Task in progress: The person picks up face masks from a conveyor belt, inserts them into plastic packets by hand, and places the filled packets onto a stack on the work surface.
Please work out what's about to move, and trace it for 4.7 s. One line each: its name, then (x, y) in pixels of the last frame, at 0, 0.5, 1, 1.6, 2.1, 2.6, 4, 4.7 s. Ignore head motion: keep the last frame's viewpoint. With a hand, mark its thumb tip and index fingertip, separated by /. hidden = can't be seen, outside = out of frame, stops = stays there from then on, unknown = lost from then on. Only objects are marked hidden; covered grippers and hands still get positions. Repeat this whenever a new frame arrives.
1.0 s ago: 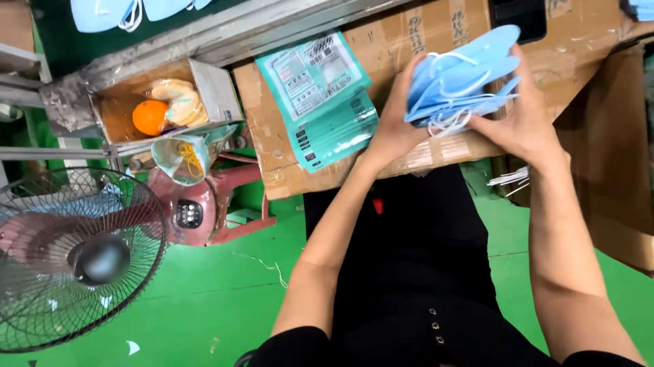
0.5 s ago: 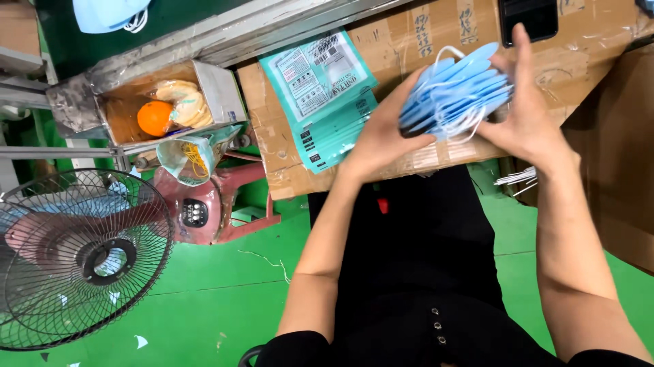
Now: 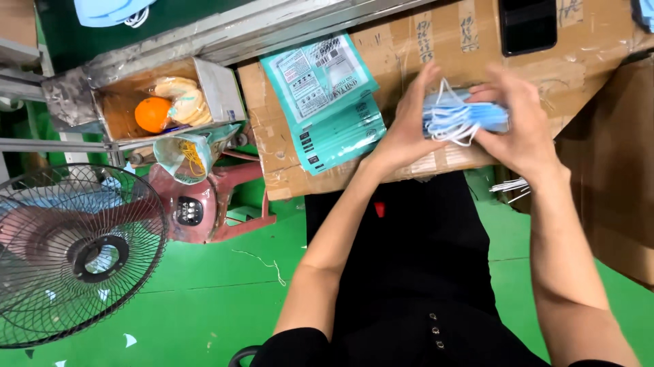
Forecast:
stack of blue face masks: (465, 114) (470, 106) (479, 106) (445, 67) (391, 134) (409, 124) (412, 150) (410, 170)
teal printed plastic packet: (319, 79) (319, 79) (319, 79) (317, 76) (338, 89) (356, 73) (409, 137) (411, 159)
left hand: (462, 137)/(431, 59) (454, 136)/(438, 86) (448, 131)/(428, 84) (340, 100)/(344, 95) (348, 104)/(342, 95) (374, 122)/(366, 111) (360, 136)/(356, 124) (381, 145)/(380, 136)
right hand: (464, 132)/(484, 68) (448, 132)/(521, 60) (479, 118)/(477, 93) (459, 72)/(468, 49) (396, 113)/(399, 102) (415, 99)/(433, 76) (470, 102)/(476, 98) (439, 128)/(443, 119)

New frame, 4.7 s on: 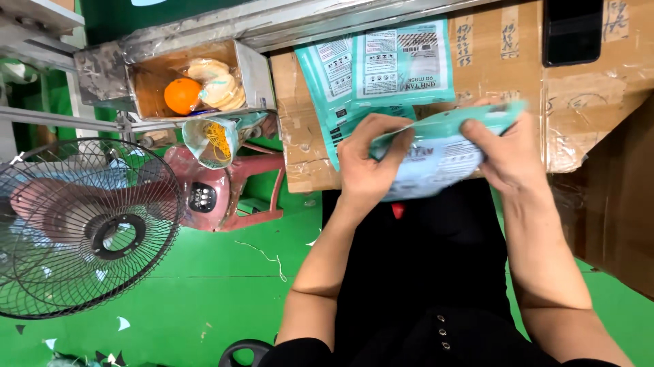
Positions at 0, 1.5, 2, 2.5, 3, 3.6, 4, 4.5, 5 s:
stack of blue face masks: (434, 163) outside hidden hidden hidden hidden hidden hidden hidden
teal printed plastic packet: (439, 151) outside hidden hidden hidden hidden hidden hidden hidden
stack of blue face masks: hidden outside (536, 94) (512, 110) (546, 97) (590, 91) (489, 117) (536, 106) (490, 71)
teal printed plastic packet: (403, 63) (403, 63) (403, 63) (403, 63) (431, 33) (451, 64) (452, 60) (549, 26) (455, 25)
left hand: (409, 135)/(409, 125) outside (500, 142)/(481, 43) (491, 130)/(480, 66) (432, 77)/(442, 61) (453, 125)/(458, 113) (453, 114)/(465, 92) (516, 113)/(525, 102) (463, 95)/(451, 80)
right hand: (467, 123)/(472, 113) (520, 46)/(538, 5) (516, 116)/(558, 68) (483, 134)/(537, 75) (525, 112)/(548, 93) (606, 109)/(635, 85) (504, 112)/(514, 93) (547, 101)/(564, 95) (511, 111)/(508, 95)

